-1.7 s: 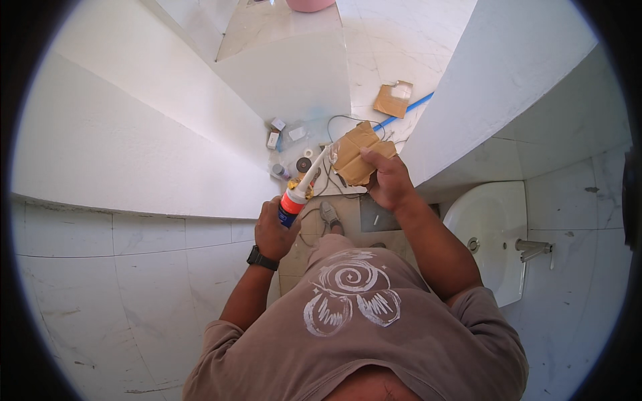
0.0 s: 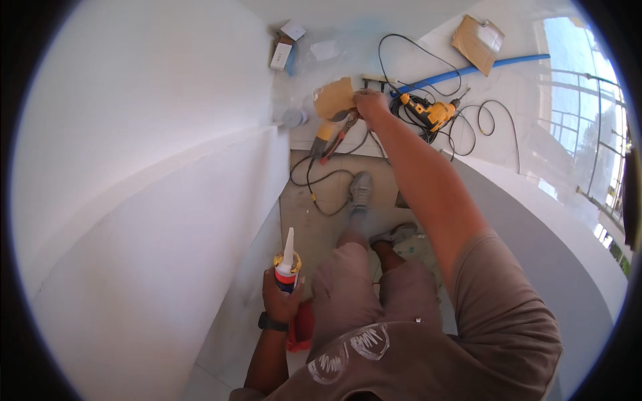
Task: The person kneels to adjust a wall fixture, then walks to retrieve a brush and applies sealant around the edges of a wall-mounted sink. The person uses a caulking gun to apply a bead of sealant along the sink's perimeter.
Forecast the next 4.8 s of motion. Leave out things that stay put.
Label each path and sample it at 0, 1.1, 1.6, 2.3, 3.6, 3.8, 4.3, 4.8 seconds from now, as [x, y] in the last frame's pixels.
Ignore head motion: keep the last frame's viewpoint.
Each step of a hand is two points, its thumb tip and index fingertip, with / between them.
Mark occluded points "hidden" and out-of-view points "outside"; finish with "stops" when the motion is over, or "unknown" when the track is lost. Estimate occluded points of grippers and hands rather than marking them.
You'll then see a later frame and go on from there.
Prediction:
yellow caulking gun with sealant tube: [287, 275] [477, 389] outside outside [536, 374] [537, 373] [543, 375] [546, 372]
left hand: [302, 280]/[283, 264] outside unknown
right hand: [352, 97]/[351, 98] [426, 357]/[473, 352] outside outside [517, 400]/[514, 393] [519, 399]/[516, 390] [526, 400]/[523, 392] [531, 395]/[525, 390]

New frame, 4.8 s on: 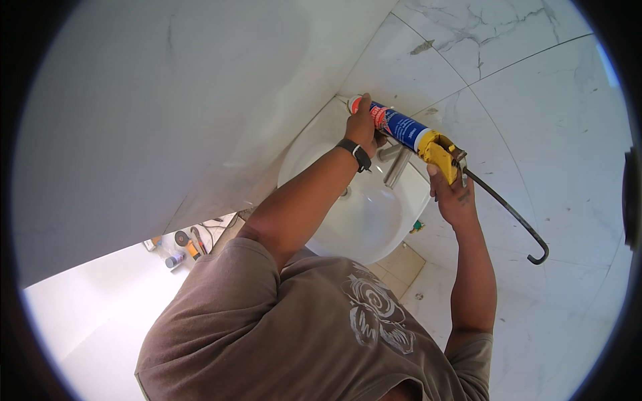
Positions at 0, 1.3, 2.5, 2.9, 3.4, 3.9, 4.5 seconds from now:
yellow caulking gun with sealant tube: [411, 133] [412, 139] [413, 148] [413, 152] [415, 153] [418, 158] [420, 161]
left hand: [366, 96]/[379, 110] [368, 99]/[382, 113] [369, 106]/[384, 121] [369, 108]/[384, 124] [373, 110]/[388, 125] [374, 114]/[390, 129] [377, 116]/[392, 131]
right hand: [425, 167]/[433, 173] [427, 174]/[437, 166] [427, 184]/[435, 177] [425, 189]/[438, 180] [429, 190]/[439, 183] [430, 197]/[441, 188] [436, 197]/[443, 195]

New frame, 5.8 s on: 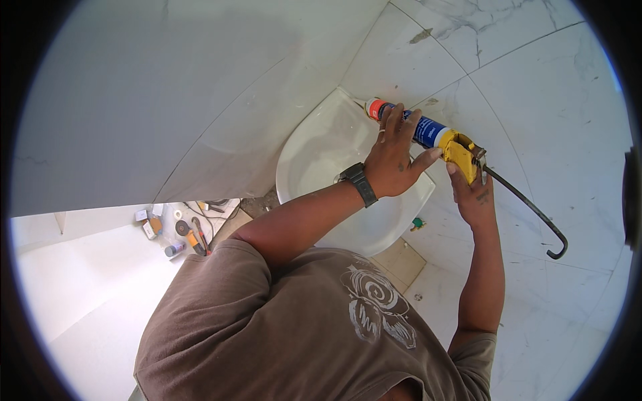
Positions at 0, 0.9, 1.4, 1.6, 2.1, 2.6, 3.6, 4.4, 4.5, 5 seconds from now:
yellow caulking gun with sealant tube: [429, 133] [432, 138] [433, 139] [433, 139] [435, 141] [436, 144] [438, 146] [438, 153] [438, 153] [438, 147]
right hand: [446, 165]/[458, 158] [448, 171]/[467, 167] [450, 172]/[468, 165] [450, 174]/[471, 168] [454, 174]/[476, 165] [454, 178]/[476, 171] [456, 181]/[476, 174] [458, 186]/[477, 182] [458, 185]/[478, 181] [459, 179]/[479, 182]

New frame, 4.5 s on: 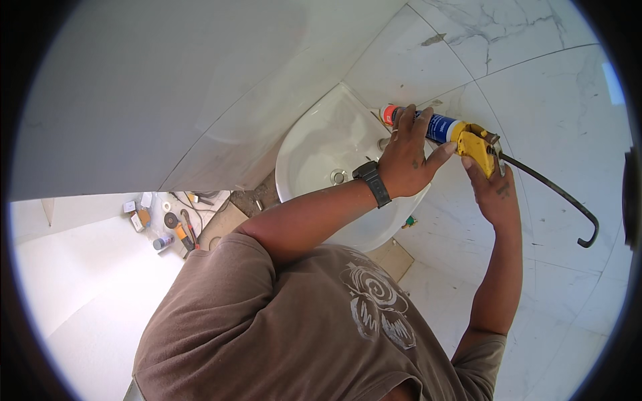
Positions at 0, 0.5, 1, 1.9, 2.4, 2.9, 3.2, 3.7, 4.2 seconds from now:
yellow caulking gun with sealant tube: [442, 129] [442, 124] [442, 122] [441, 119] [441, 118] [437, 118] [435, 115] [437, 117] [440, 120]
left hand: [448, 149]/[423, 109] [449, 144]/[424, 106] [449, 142]/[424, 106] [448, 137]/[423, 103] [447, 136]/[421, 103] [438, 140]/[426, 103] stops
right hand: [462, 158]/[476, 160] [462, 152]/[477, 161] [463, 151]/[478, 160] [461, 146]/[483, 159] [461, 146]/[484, 154] [459, 141]/[479, 161] [456, 137]/[481, 159] [456, 139]/[477, 164] [482, 125]/[467, 157]

